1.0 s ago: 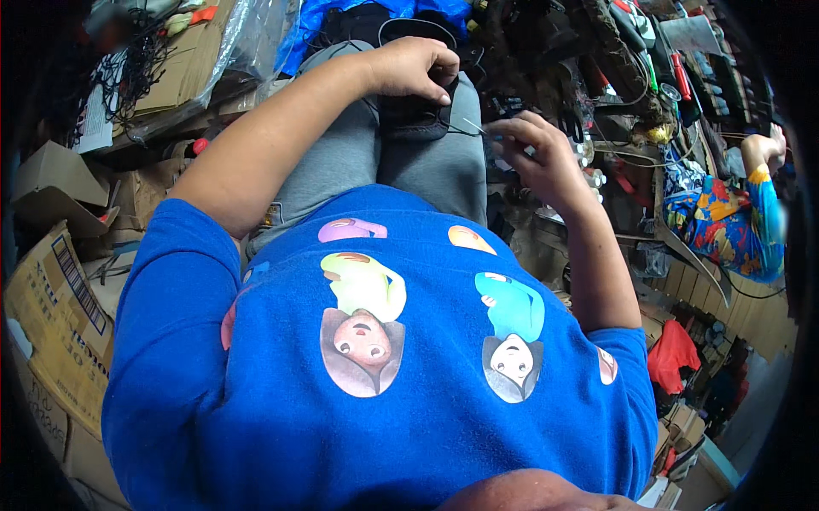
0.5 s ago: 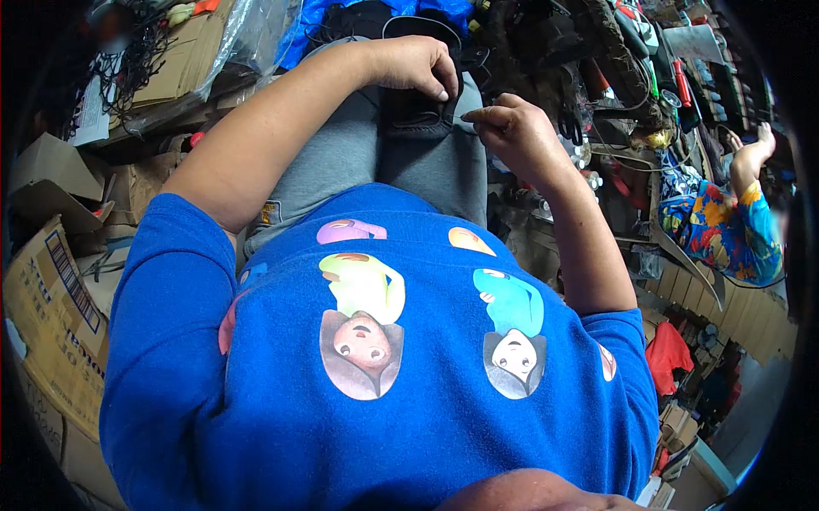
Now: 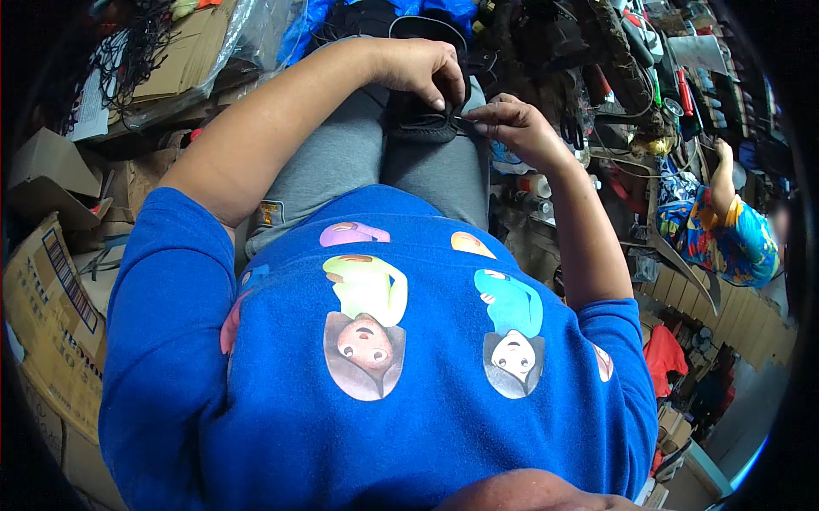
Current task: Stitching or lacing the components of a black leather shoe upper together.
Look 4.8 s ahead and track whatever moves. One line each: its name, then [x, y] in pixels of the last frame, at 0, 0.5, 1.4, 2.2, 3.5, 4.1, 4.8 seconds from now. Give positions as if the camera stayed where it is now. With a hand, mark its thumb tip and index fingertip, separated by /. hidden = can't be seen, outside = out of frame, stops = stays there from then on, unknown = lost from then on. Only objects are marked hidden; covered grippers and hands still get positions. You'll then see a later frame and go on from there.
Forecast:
black leather shoe upper: [422, 102] [430, 85] [431, 84] [433, 80] [438, 68] [440, 69] [437, 61]
black stitching cord: [453, 119] [450, 119] [447, 121] [449, 121] [460, 128] [450, 106] [483, 78]
left hand: [438, 108]/[456, 103] [393, 73]/[437, 63] [397, 109]/[422, 106] [410, 107]/[426, 104] [426, 108]/[426, 105] [414, 107]/[425, 103] [455, 147]/[444, 146]
right hand: [477, 127]/[467, 116] [468, 136]/[461, 121] [475, 124]/[455, 115] [465, 131]/[452, 114] [480, 139]/[480, 132] [473, 118]/[467, 115] [518, 80]/[497, 87]

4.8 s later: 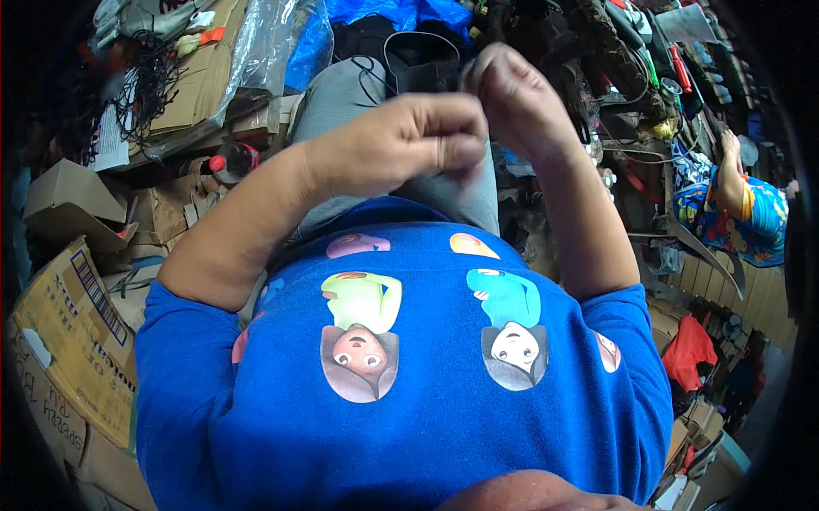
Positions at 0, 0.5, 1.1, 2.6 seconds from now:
black leather shoe upper: [424, 74] [424, 74] [422, 105] [428, 108]
black stitching cord: [466, 84] [430, 119] [466, 125] [441, 131]
left hand: [445, 154]/[436, 153] [150, 78]/[143, 62] [441, 119]/[439, 109] [436, 115]/[449, 95]
right hand: [502, 81]/[484, 91] [583, 197]/[584, 189] [571, 151]/[568, 142] [452, 133]/[450, 120]

